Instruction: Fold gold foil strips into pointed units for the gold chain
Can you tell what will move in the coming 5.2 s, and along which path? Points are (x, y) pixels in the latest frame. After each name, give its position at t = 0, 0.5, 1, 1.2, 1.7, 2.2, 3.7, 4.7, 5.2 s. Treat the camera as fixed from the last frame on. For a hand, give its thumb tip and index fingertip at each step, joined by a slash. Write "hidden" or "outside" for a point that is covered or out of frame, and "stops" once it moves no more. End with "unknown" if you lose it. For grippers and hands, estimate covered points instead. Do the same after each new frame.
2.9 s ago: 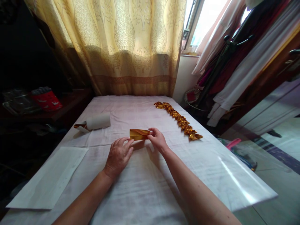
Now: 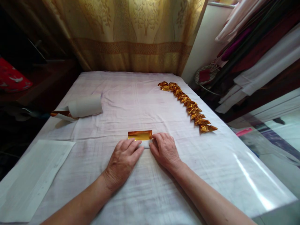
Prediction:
left hand: (139, 153)/(143, 148) (145, 162)/(147, 148) (141, 164)/(143, 149) (132, 164)/(135, 150) (131, 163)/(134, 150) (133, 147)/(133, 140) (139, 156)/(139, 141) (132, 144)/(132, 145) (133, 148)/(136, 143)
right hand: (152, 142)/(151, 139) (153, 142)/(150, 140) (151, 158)/(145, 147) (154, 157)/(148, 147) (139, 164)/(135, 147) (152, 148)/(149, 138) (150, 136)/(148, 126) (146, 142)/(145, 144) (145, 138)/(145, 140)

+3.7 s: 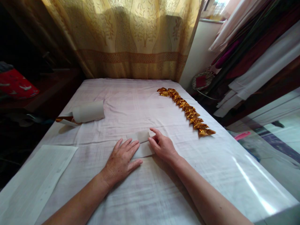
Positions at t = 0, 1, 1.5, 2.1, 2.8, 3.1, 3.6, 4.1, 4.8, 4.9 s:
gold foil strip with white backing: (141, 144) (139, 149) (139, 146) (137, 144) (137, 142) (137, 143) (138, 143) (138, 142) (137, 145) (135, 145)
left hand: (140, 160)/(141, 146) (133, 148)/(133, 150) (135, 152)/(137, 147) (145, 167)/(145, 151) (145, 166)/(145, 150) (144, 166)/(145, 149) (145, 166)/(144, 150) (145, 166)/(144, 149) (128, 166)/(130, 153) (128, 165)/(130, 153)
right hand: (151, 140)/(149, 130) (147, 146)/(146, 149) (146, 143)/(146, 144) (147, 142)/(146, 144) (147, 142)/(146, 144) (144, 145)/(147, 145) (151, 145)/(148, 143) (142, 164)/(140, 146) (141, 164)/(140, 145) (136, 166)/(136, 146)

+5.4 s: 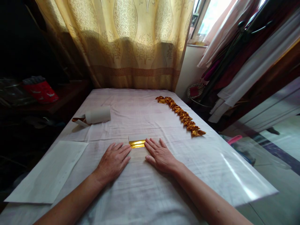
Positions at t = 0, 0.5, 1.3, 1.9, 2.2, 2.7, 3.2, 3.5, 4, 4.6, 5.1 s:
left hand: (129, 156)/(132, 149) (136, 149)/(140, 145) (140, 150)/(139, 148) (137, 146)/(136, 149) (137, 146)/(135, 148) (136, 146)/(135, 147) (138, 146)/(135, 146) (137, 146)/(136, 146) (136, 146)/(135, 146) (139, 147)/(142, 145) (139, 145)/(139, 144)
right hand: (144, 157)/(143, 143) (151, 151)/(147, 141) (141, 147)/(140, 148) (141, 144)/(142, 147) (141, 143)/(142, 147) (142, 144)/(141, 146) (141, 144)/(141, 146) (143, 144)/(141, 146) (139, 146)/(141, 146) (149, 142)/(144, 142) (147, 146)/(142, 141)

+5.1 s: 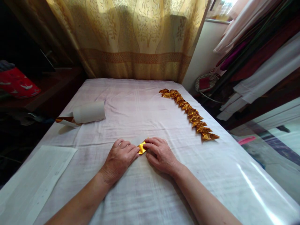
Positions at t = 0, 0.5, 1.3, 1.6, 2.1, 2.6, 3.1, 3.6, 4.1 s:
left hand: (139, 153)/(139, 151) (130, 150)/(133, 149) (139, 167)/(143, 155) (139, 168)/(142, 153) (139, 169)/(143, 155) stops
right hand: (148, 153)/(142, 147) (143, 155)/(141, 155) (146, 151)/(147, 153) (145, 149)/(148, 152) (144, 148)/(148, 151) (144, 149)/(148, 151) (148, 148)/(145, 149) (143, 149)/(145, 149) (144, 147)/(146, 148)

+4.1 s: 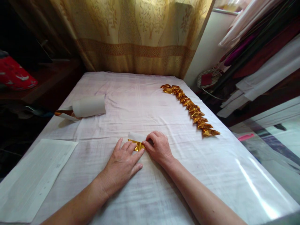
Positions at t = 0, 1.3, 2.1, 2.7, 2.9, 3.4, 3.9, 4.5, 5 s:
left hand: (142, 164)/(145, 150) (133, 148)/(134, 141) (135, 150)/(135, 151) (133, 147)/(134, 144) (134, 148)/(134, 144) (133, 149)/(137, 147) (132, 149)/(138, 147) (131, 163)/(136, 147) (130, 161)/(133, 148)
right hand: (145, 141)/(147, 143) (142, 153)/(144, 148) (147, 148)/(145, 149) (147, 144)/(148, 144) (147, 144)/(149, 145) (147, 143)/(145, 142) (143, 157)/(142, 140) unknown

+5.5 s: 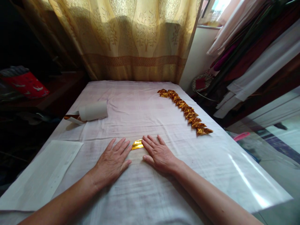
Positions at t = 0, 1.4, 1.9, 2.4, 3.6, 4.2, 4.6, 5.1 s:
left hand: (131, 160)/(133, 147) (130, 146)/(133, 145) (140, 151)/(142, 146) (133, 147)/(135, 146) (137, 152)/(135, 152) (138, 154)/(136, 151) (137, 154)/(136, 152) (136, 154)/(137, 150)
right hand: (141, 157)/(140, 141) (149, 147)/(147, 147) (144, 148)/(143, 149) (148, 147)/(144, 146) (138, 151)/(138, 151) (138, 151)/(138, 150) (141, 148)/(139, 149) (148, 141)/(143, 137)

